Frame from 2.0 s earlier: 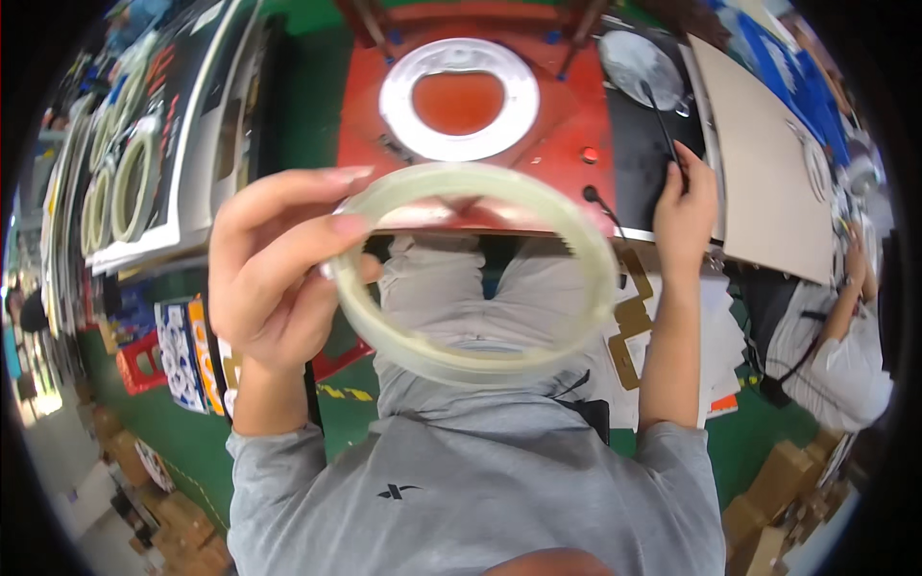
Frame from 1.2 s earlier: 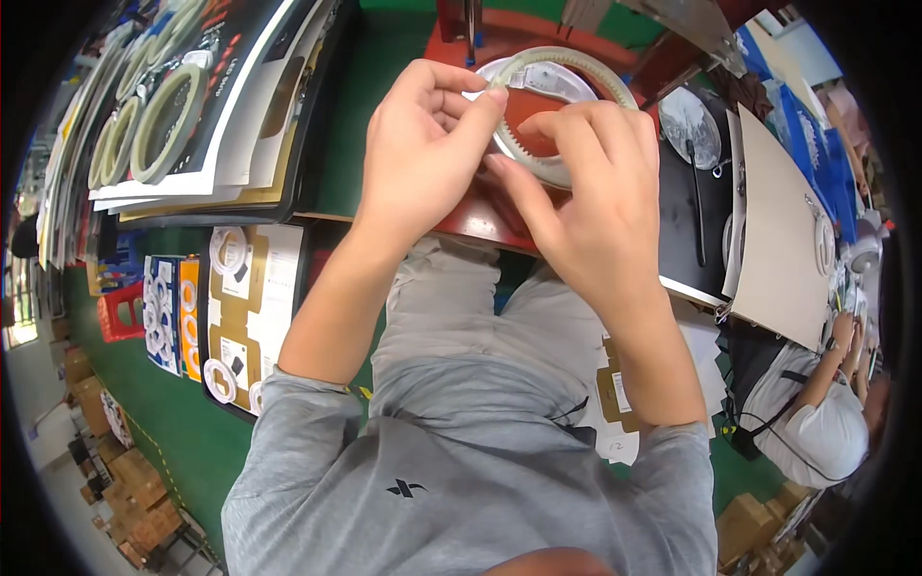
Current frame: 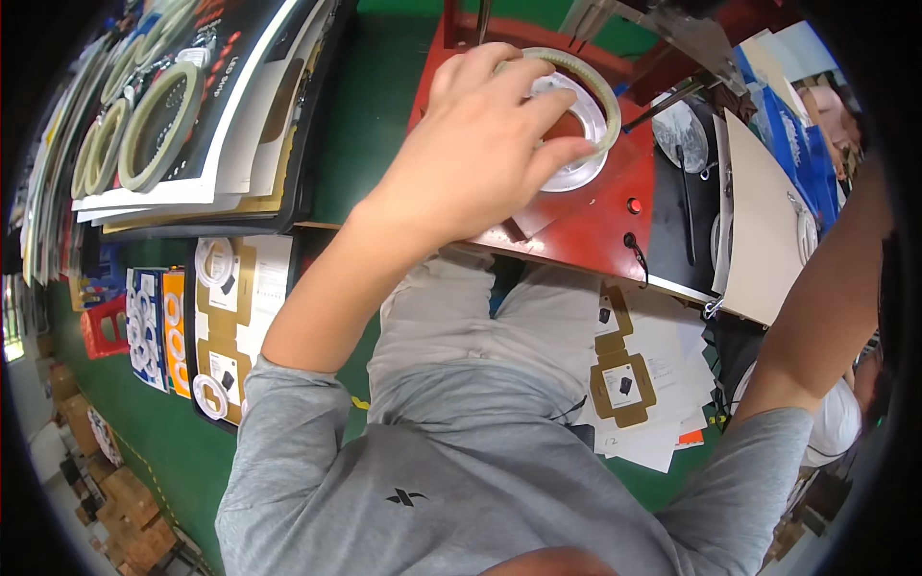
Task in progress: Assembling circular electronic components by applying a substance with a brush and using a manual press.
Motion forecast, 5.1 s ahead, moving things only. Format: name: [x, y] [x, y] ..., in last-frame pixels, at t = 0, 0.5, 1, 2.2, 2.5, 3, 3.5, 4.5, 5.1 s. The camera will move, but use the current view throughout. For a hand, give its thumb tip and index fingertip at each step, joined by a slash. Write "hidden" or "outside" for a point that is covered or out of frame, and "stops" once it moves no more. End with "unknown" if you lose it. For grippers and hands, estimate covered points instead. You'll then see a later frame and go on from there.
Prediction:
translucent toothed ring: [555, 104] [521, 104] [484, 105] [528, 102] [528, 102] [526, 100] [517, 108] [516, 106] [523, 109]
lever-operated press head: [670, 22] [606, 9] [479, 10] [584, 20] stops
left hand: [535, 162]/[525, 107] [561, 160]/[520, 107] [533, 148]/[513, 102] [360, 159]/[359, 151] [362, 163]/[352, 141] [486, 174]/[496, 161] [476, 193]/[485, 181] [446, 199]/[466, 173] [447, 207]/[474, 169]

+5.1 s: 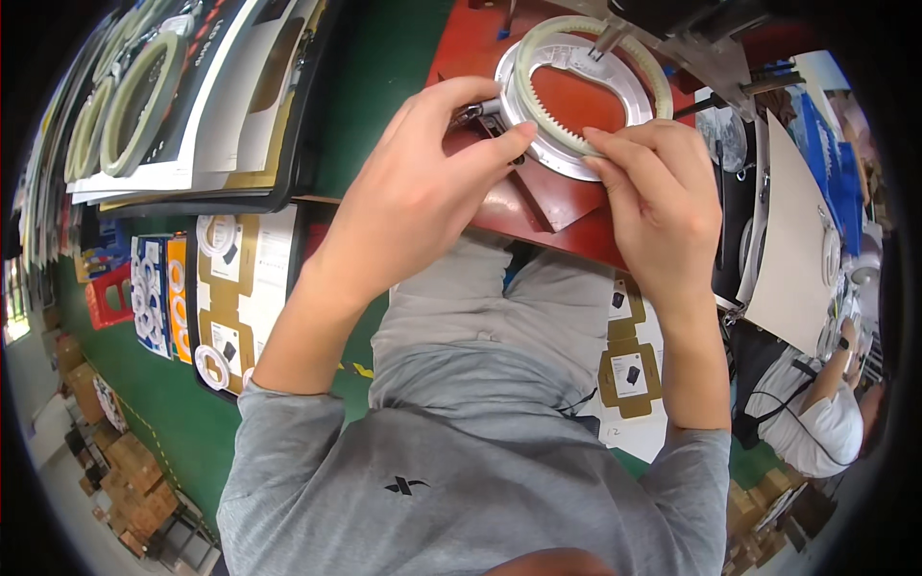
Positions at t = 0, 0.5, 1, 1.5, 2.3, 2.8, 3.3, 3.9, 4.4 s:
translucent toothed ring: [592, 86] [581, 104] [580, 103] [581, 105] [577, 106] [557, 99] [595, 192] [783, 249] [821, 241]
white circular housing: [575, 107] [579, 104] [579, 105] [580, 107] [577, 108] [558, 101] [593, 194] [784, 249] [821, 241]
lever-operated press head: [663, 17] [663, 17] [663, 17] [663, 17] [663, 17] outside hidden hidden hidden
left hand: [498, 171]/[532, 137] [499, 146]/[501, 118] [528, 92]/[529, 66] [522, 90]/[540, 74] [524, 77]/[507, 42] [513, 77]/[480, 51] [546, 248]/[540, 190] [610, 299]/[637, 273] [601, 270]/[643, 222]
right hand: [599, 161]/[600, 139] [574, 165]/[575, 141] [571, 168]/[574, 148] [589, 150]/[596, 112] [773, 178]/[814, 147] unknown

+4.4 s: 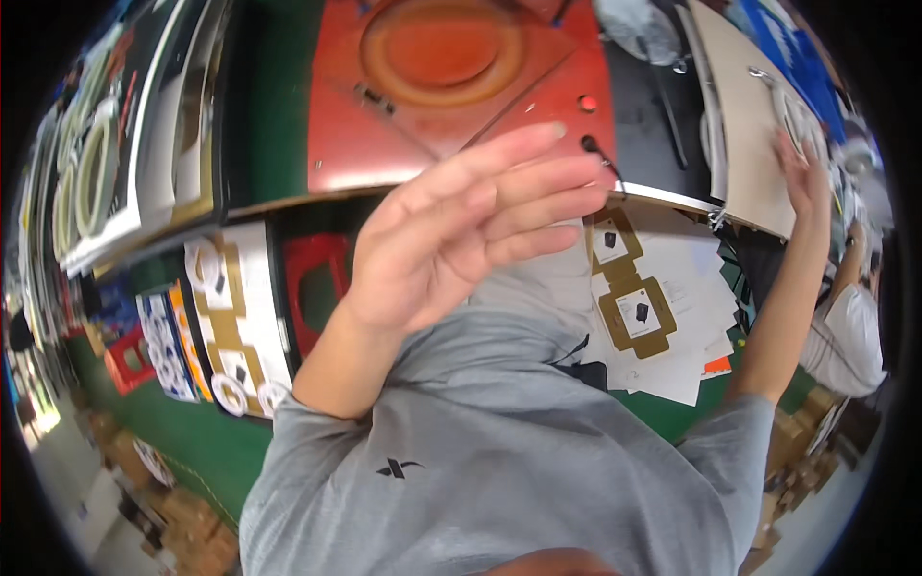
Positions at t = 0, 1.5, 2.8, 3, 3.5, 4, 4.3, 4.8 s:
translucent toothed ring: [97, 176] [97, 176] [97, 176] [97, 176] [100, 188] [233, 299] [319, 309] [412, 267]
white circular housing: [205, 264] [206, 257] [436, 42] stops
left hand: [484, 183]/[541, 128] [221, 273]/[200, 266] [451, 113]/[462, 73] [390, 120]/[401, 79] [136, 148]/[118, 156] [297, 323]/[251, 336] [332, 264]/[323, 303] [365, 229]/[377, 255]
right hand: [801, 139]/[785, 132] [466, 312]/[453, 306] [415, 335]/[408, 330] [416, 338]/[405, 332] [411, 327]/[400, 319] [391, 352]/[380, 341] [378, 364]/[378, 356] [412, 307]/[433, 314]

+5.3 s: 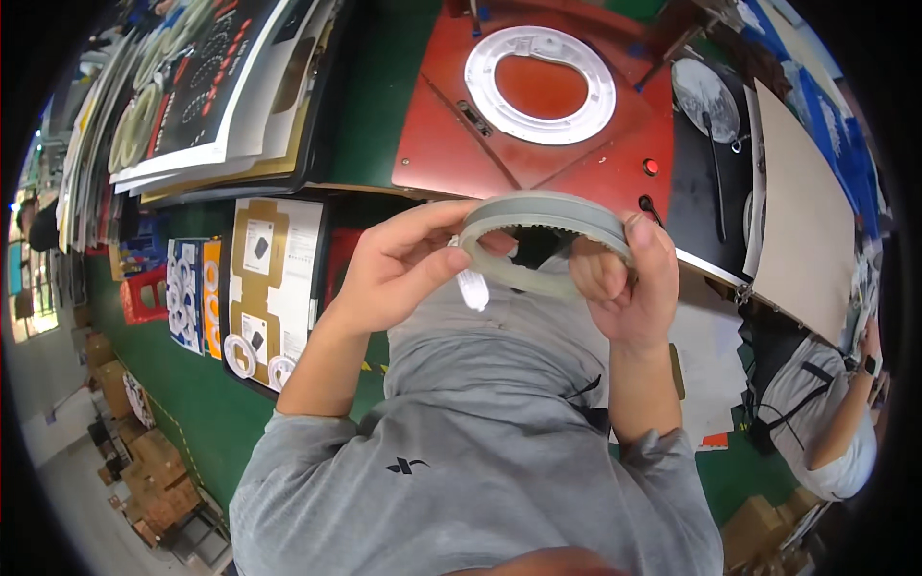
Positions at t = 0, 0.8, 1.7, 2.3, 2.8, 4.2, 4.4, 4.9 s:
black brush: [716, 176] [716, 176] [716, 176] [716, 176] [716, 176] [745, 224] [712, 237] [611, 221]
translucent toothed ring: [547, 245] [539, 291] [520, 282] [603, 274] [566, 253] [591, 269] [614, 281] [565, 297]
right hand: [636, 211]/[609, 282] [554, 294]/[568, 328] [545, 295]/[564, 328] [660, 248]/[640, 287] [714, 207]/[706, 204] [757, 262]/[744, 242] [729, 285]/[731, 254] [695, 299]/[696, 253]

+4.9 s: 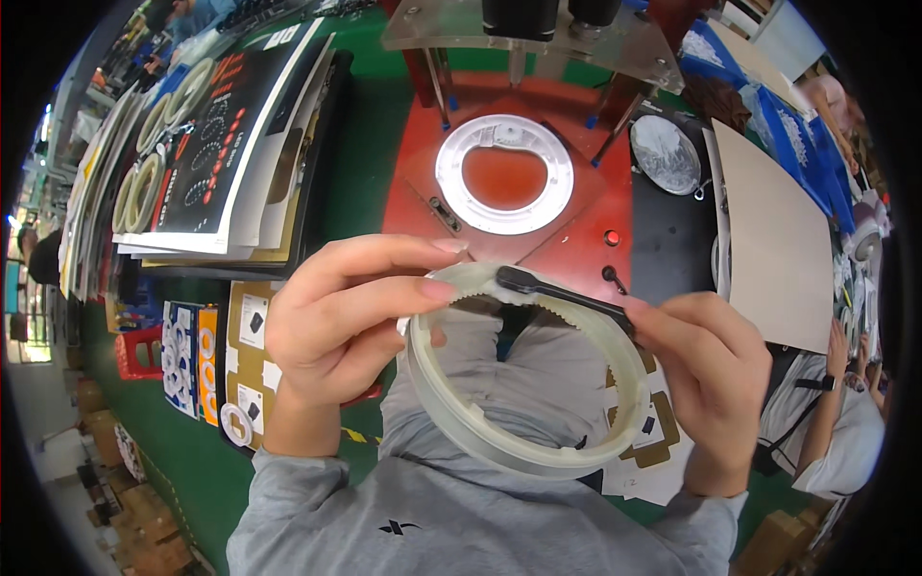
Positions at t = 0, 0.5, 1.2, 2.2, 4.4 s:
black brush: [565, 295] [765, 193] [678, 207] [649, 221] [649, 221]
translucent toothed ring: [526, 369] [515, 393] [523, 363] [523, 235] [499, 151]
lever-operated press head: [519, 17] [519, 17] [519, 17] [519, 17] [548, 62]
left hand: [431, 320]/[443, 283] [424, 336]/[423, 301] [426, 325]/[437, 301] [452, 252]/[449, 213] [532, 188]/[510, 145]
right hand: [653, 351]/[645, 311] [780, 272]/[774, 236] [676, 239]/[683, 224] [557, 339]/[567, 316] unknown

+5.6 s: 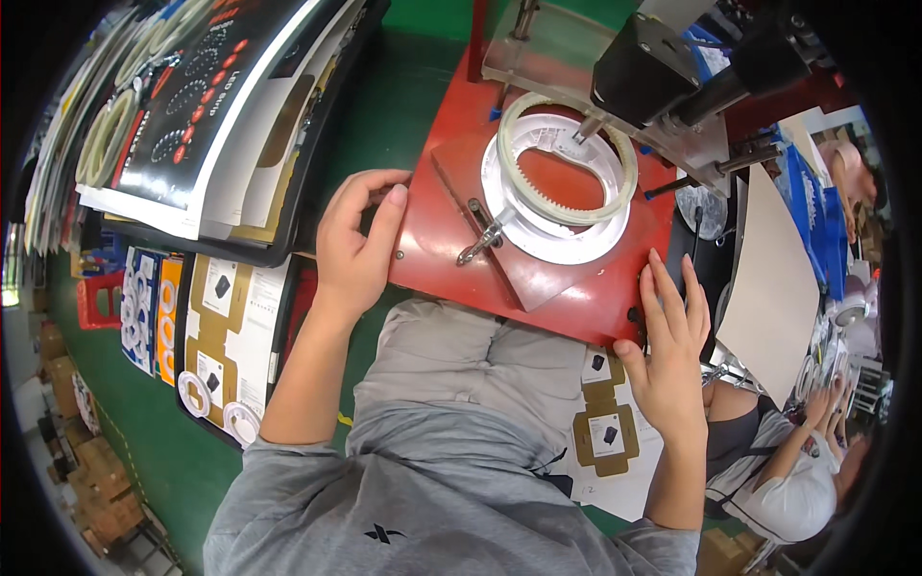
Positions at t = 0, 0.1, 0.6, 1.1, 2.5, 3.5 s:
translucent toothed ring: [566, 158] [566, 158] [566, 158] [563, 159] [573, 166] [558, 185]
left hand: [397, 194]/[401, 178] [396, 194]/[401, 180] [417, 195]/[416, 171] [530, 233]/[543, 223] [493, 241]/[510, 220] [508, 169]/[510, 138]
right hand: [619, 344]/[648, 273] [630, 340]/[656, 271] [633, 262]/[637, 227] [600, 221]/[596, 200] [580, 239]/[579, 212] [546, 250]/[544, 227]

